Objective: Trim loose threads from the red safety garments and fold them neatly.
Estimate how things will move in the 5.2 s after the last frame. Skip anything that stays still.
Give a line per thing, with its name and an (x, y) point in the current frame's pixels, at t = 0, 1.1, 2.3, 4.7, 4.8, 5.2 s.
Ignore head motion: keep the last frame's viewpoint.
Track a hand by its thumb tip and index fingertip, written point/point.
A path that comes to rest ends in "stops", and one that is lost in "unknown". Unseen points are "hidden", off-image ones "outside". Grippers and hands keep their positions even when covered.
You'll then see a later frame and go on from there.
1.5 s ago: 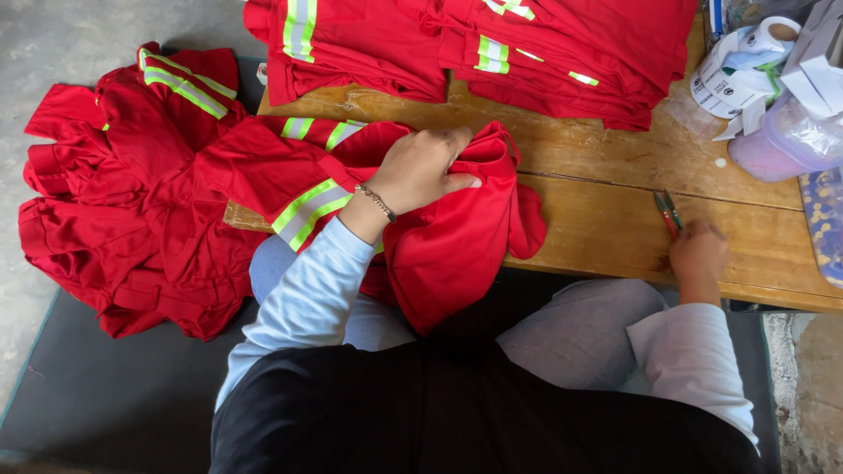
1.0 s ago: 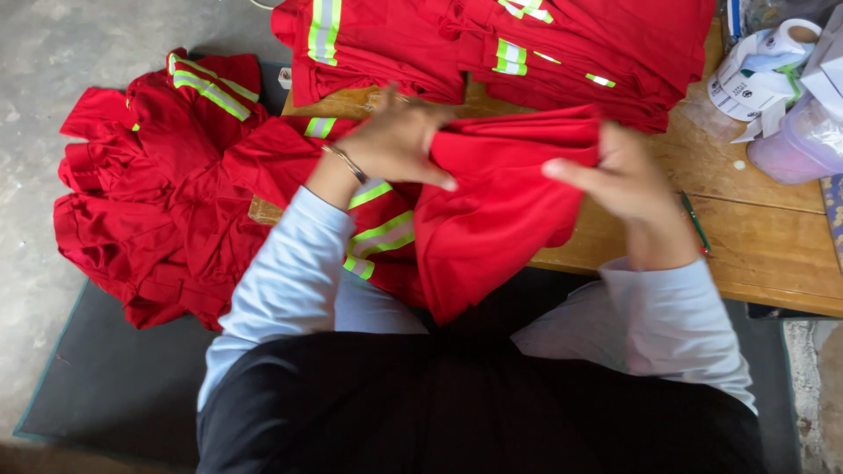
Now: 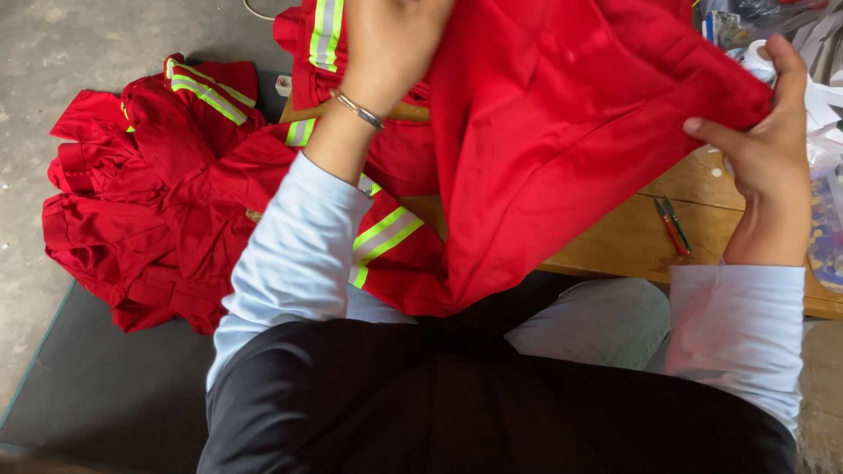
red safety trousers with reflective stripes: (494, 171) (423, 204) (428, 208) (429, 88) (434, 78) (413, 179)
left hand: (471, 0)/(450, 2) (441, 231)/(446, 199) (475, 178)/(477, 172) unknown
right hand: (689, 126)/(765, 47) (512, 282)/(493, 259) (530, 171)/(518, 166) (688, 33)/outside (689, 40)/outside (462, 232)/(460, 229)

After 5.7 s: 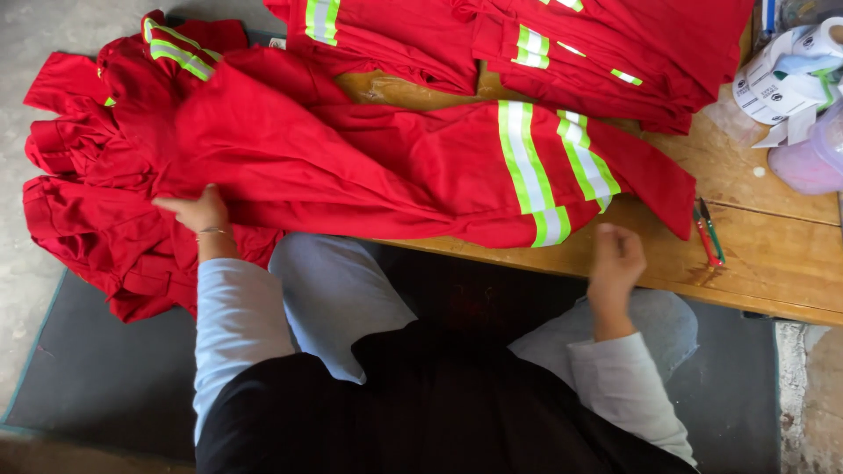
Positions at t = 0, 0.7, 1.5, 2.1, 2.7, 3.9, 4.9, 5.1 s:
red safety trousers with reflective stripes: (408, 165) (428, 156) (443, 168) (394, 173) (392, 182) (433, 184) (456, 181) (455, 183)
left hand: (214, 182)/(154, 197) (490, 197)/(485, 181) (509, 186)/(529, 159) (351, 92)/(348, 78) (340, 84)/(336, 75) (450, 90)/(444, 124) (244, 184)/(233, 192) (248, 173)/(218, 188)
right hand: (605, 226)/(607, 231) (611, 165)/(584, 177) (727, 201)/(747, 193) (694, 204)/(712, 214) (721, 241)/(726, 206) (745, 218)/(762, 197) (718, 192)/(742, 198) (708, 191)/(734, 187)

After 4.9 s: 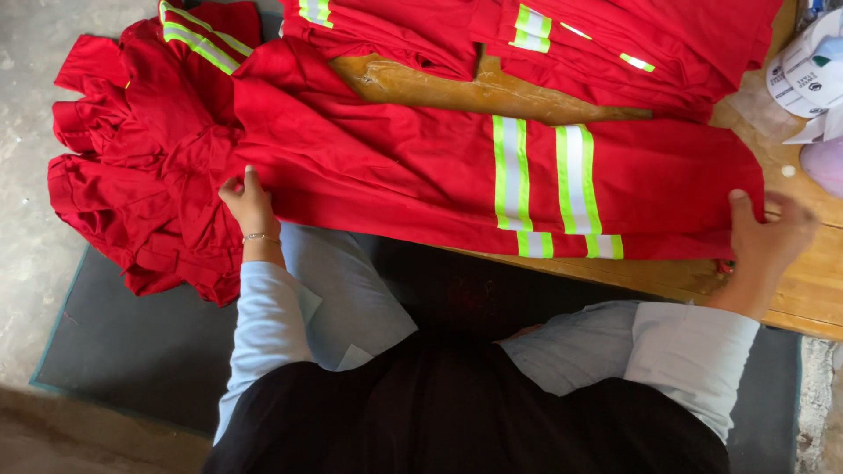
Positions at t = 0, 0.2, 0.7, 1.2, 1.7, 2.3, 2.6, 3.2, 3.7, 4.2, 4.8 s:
red safety trousers with reflective stripes: (454, 171) (455, 173) (470, 162) (472, 143) (470, 168) (478, 169) (466, 185) (482, 202) (487, 191) (508, 179) (477, 176)
left hand: (247, 169)/(238, 176) (252, 158)/(225, 172) (252, 159)/(238, 172) (229, 155)/(229, 172) (234, 155)/(222, 190) (223, 217)/(232, 223) (214, 204)/(193, 204) (313, 125)/(318, 116) (424, 147)/(406, 104) (448, 195)/(439, 158) (449, 200)/(438, 155)
right hand: (737, 190)/(763, 197) (727, 189)/(758, 186) outside outside (760, 180)/(757, 190) (827, 172)/(822, 187) (784, 210)/(785, 200) (813, 232)/(837, 193) (825, 217)/(825, 235) outside (816, 165)/(799, 189)

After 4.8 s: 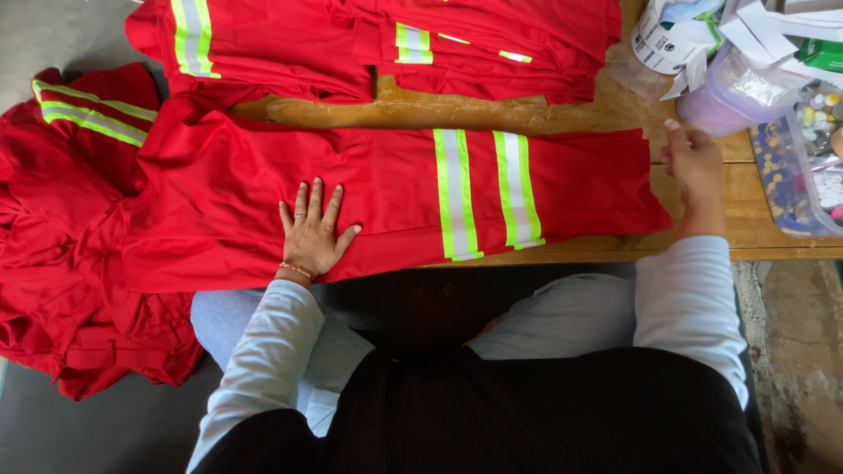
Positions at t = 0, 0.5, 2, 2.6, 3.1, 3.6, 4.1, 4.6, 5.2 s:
red safety trousers with reflective stripes: (382, 198) (372, 192) (355, 213) (240, 205) (245, 203) (263, 203) (370, 175) (395, 165) (353, 171)
left hand: (360, 227)/(339, 185) (359, 229)/(341, 187) (476, 279)/(471, 219) (462, 276)/(446, 243) (355, 215)/(333, 200) (346, 213)/(307, 196) (445, 186)/(435, 156) (454, 165)/(447, 171) (454, 169)/(457, 178)
right hand: (670, 123)/(664, 146) (644, 123)/(665, 113) (645, 199)/(669, 193) (271, 207)/(237, 160) (412, 194)/(413, 161) (473, 171)/(504, 128) (609, 190)/(633, 162) (603, 187)/(630, 160) (647, 194)/(646, 182)

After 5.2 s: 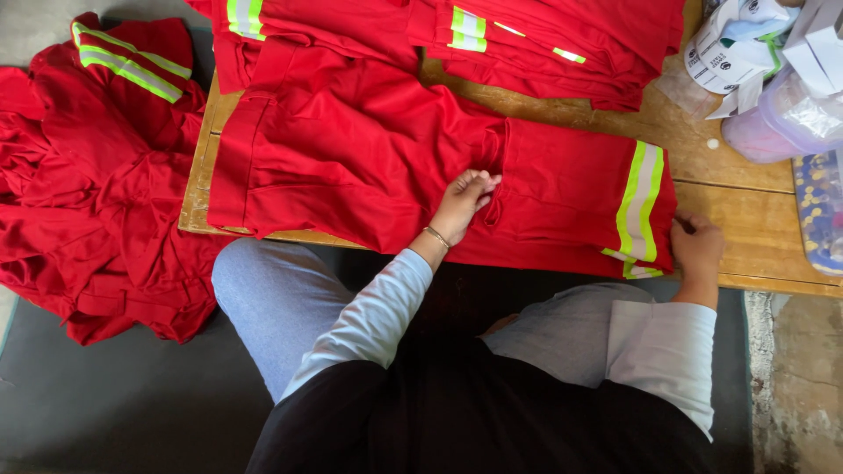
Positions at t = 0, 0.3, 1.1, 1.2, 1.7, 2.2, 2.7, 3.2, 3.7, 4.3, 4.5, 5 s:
red and green thread snips: (688, 226) (679, 226) (666, 176) (638, 177) (475, 179) (506, 165) (502, 175) (503, 194) (497, 188) (496, 184) (503, 188) (523, 181)
left hand: (485, 174)/(486, 183) (508, 203)/(488, 182) (455, 209)/(434, 177) (455, 205)/(435, 175) (491, 231)/(489, 210) (479, 202)/(482, 179) (486, 207)/(486, 188) (487, 207)/(493, 182) (471, 208)/(470, 192) (433, 182)/(426, 185) (417, 172)/(412, 174) (445, 178)/(450, 183)
right hand: (676, 224)/(676, 210) (675, 232)/(667, 213) (688, 186)/(680, 174) (635, 161)/(617, 155) (468, 192)/(470, 154) (498, 186)/(504, 177) (500, 196)/(506, 173) (507, 210)/(513, 194) (505, 203)/(512, 191) (502, 204)/(509, 190) (501, 205)/(508, 191) (507, 189)/(504, 169)

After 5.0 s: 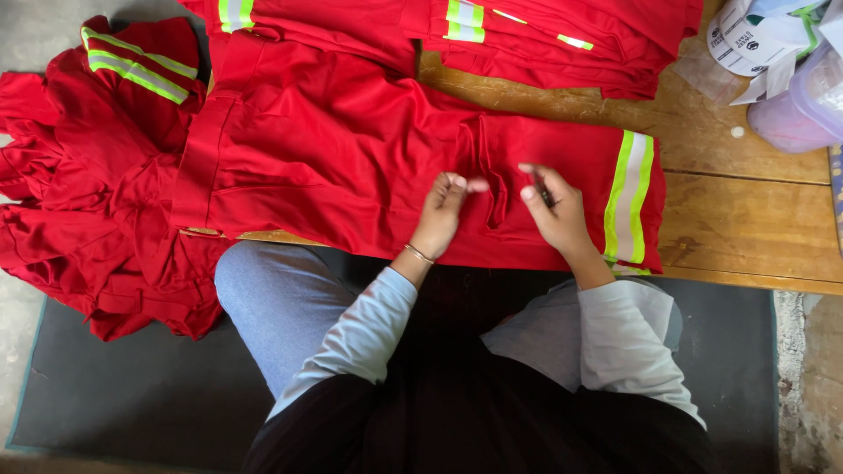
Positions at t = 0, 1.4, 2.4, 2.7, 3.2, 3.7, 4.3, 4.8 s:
red and green thread snips: (543, 191) (521, 210) (512, 205) (509, 202) (501, 199) (499, 196) (508, 202) (502, 205)
left hand: (461, 177)/(467, 182) (474, 197)/(478, 200) (479, 198)/(482, 197) (482, 195)/(485, 195) (482, 194)/(484, 194) (477, 193)/(480, 193) (477, 186)/(478, 186) (455, 183)/(456, 185)
right hand: (526, 188)/(523, 167) (512, 216)/(508, 199) (506, 211)/(503, 199) (504, 206)/(501, 197) (498, 207)/(497, 196) (500, 207)/(495, 193) (508, 210)/(506, 198) (502, 213)/(498, 198)

